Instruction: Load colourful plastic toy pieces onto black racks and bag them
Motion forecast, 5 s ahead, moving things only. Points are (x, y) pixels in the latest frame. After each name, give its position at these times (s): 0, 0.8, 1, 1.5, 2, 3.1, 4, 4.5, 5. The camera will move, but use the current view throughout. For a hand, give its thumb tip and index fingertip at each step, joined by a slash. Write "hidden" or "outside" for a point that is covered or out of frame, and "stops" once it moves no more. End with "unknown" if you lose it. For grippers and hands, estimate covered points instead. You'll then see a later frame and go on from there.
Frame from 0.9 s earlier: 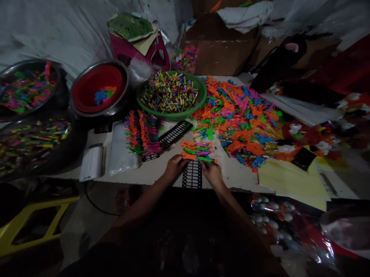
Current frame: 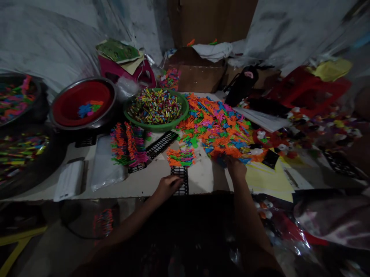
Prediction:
blue toy gun: hidden (202, 161) (195, 166) (169, 168) (168, 168) (175, 167) (176, 165) (174, 166) (173, 167)
orange toy gun: hidden hidden hidden (206, 160) (212, 171) (189, 165) (190, 164) (187, 165) (192, 166)
left hand: (181, 180)/(182, 182) (200, 183)/(200, 178) (196, 183)/(197, 181) (171, 174)/(169, 173) (171, 171)/(171, 171) (175, 170)/(174, 172) (176, 169)/(173, 171) (175, 172)/(172, 173) (181, 179)/(182, 179)
right hand: (227, 158)/(228, 156) (215, 152)/(216, 150) (208, 150)/(211, 145) (206, 170)/(207, 167) (204, 174)/(205, 172) (189, 170)/(188, 168) (188, 168)/(188, 169) (194, 165)/(193, 166) (205, 163)/(206, 163)

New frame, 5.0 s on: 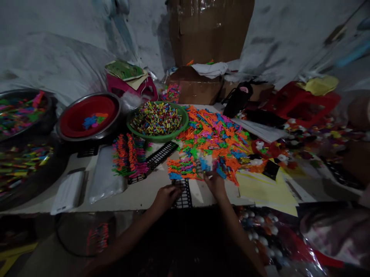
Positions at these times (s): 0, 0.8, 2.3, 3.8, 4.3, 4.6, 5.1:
blue toy gun: (206, 166) (177, 182) (172, 183) (162, 195) (156, 145) (150, 148) (151, 148)
orange toy gun: hidden (230, 161) (191, 181) (189, 184) (192, 186) (191, 186) (189, 181)
left hand: (180, 190)/(182, 190) (179, 196)/(179, 192) (170, 185)/(170, 185) (164, 190)/(164, 188) (165, 150)/(166, 154) (159, 148)/(162, 149) (159, 181)/(159, 173)
right hand: (205, 174)/(205, 174) (222, 166)/(226, 167) (186, 182)/(186, 183) (186, 187)/(187, 187) (189, 188)/(190, 188) (187, 189)/(189, 187) (200, 179)/(201, 177)

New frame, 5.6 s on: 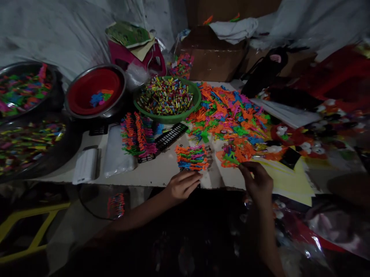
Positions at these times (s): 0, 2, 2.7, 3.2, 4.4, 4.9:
orange toy gun: hidden (230, 175) (196, 179) (191, 178) (192, 181) (196, 182)
left hand: (197, 183)/(203, 176) (173, 99)/(172, 96) (183, 173)/(181, 172) (172, 175)/(179, 176) (180, 181)/(182, 176) (185, 187)/(186, 180)
right hand: (239, 166)/(240, 165) (225, 169)/(223, 168) (196, 170)/(193, 172) (189, 173)/(187, 173) (188, 176)/(185, 174) (192, 176)/(188, 176)

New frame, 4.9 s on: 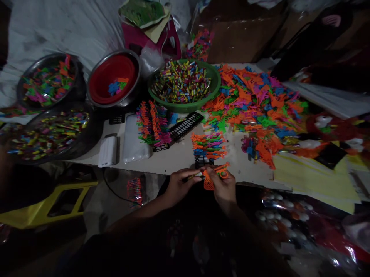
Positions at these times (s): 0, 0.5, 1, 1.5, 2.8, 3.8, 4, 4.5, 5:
orange toy gun: (213, 175) (188, 166) (194, 155) (195, 156) (202, 154) (199, 155) (199, 155) (193, 151) (193, 151)
small colourful candy tube: (197, 175) (193, 168) hidden hidden hidden hidden hidden hidden hidden
orange toy gun: hidden hidden hidden hidden hidden hidden hidden (262, 147) (201, 156)
left hand: (201, 179)/(203, 172) (190, 173)/(188, 168) (197, 161)/(194, 160) (197, 159)/(193, 158) (202, 159)/(197, 150) (199, 159)/(195, 159) (199, 157)/(195, 159) (196, 167)/(195, 166) (211, 172)/(212, 171)
right hand: (209, 168)/(205, 167) (218, 173)/(215, 167) (212, 160)/(211, 158) (213, 159)/(211, 157) (220, 159)/(220, 154) (212, 159)/(213, 155) (210, 157)/(211, 153) (254, 151)/(261, 152) (242, 168)/(238, 162)

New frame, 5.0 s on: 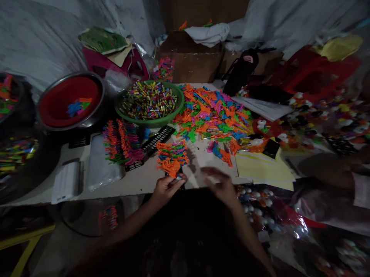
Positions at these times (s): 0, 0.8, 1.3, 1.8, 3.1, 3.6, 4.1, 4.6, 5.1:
orange toy gun: (172, 167) (157, 174) (164, 169) stops
orange toy gun: (226, 157) (214, 179) (211, 170) (184, 167) (182, 166) stops
left hand: (182, 181)/(184, 179) (160, 176)/(160, 173) (164, 172)/(163, 170) (166, 172)/(165, 171) (167, 171)/(165, 170) (167, 171)/(165, 170) (167, 176)/(164, 173) (167, 182)/(169, 180) (162, 179)/(164, 179)
right hand: (208, 172)/(205, 166) (221, 182)/(215, 169) (205, 172)/(202, 168) (186, 169)/(185, 168) (182, 169)/(181, 165) (182, 169)/(180, 166) (197, 160)/(195, 158) (206, 147)/(207, 140) (198, 140)/(195, 139)

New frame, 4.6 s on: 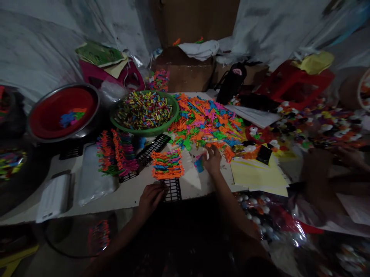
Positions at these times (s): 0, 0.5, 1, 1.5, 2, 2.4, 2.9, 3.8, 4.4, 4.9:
green toy gun: hidden hidden (187, 147) (171, 171) (160, 166) (135, 194) (158, 188) (163, 181) stops
orange toy gun: hidden hidden hidden hidden (195, 143) (205, 148) (192, 180) (180, 180) stops
left hand: (163, 193)/(165, 191) (158, 190)/(160, 190) (156, 190)/(160, 189) (174, 195)/(174, 191) (161, 188)/(159, 187) (152, 196)/(152, 190) (159, 188)/(161, 184) (161, 185)/(158, 188) (160, 193)/(158, 191) (165, 200)/(169, 193)
right hand: (201, 155)/(202, 148) (193, 149)/(191, 147) (197, 146)/(195, 144) (181, 197)/(165, 196) (200, 139)/(198, 138) (206, 141)/(206, 139) (185, 183)/(184, 180) (179, 182)/(178, 180) (192, 156)/(191, 154) (202, 151)/(199, 147)

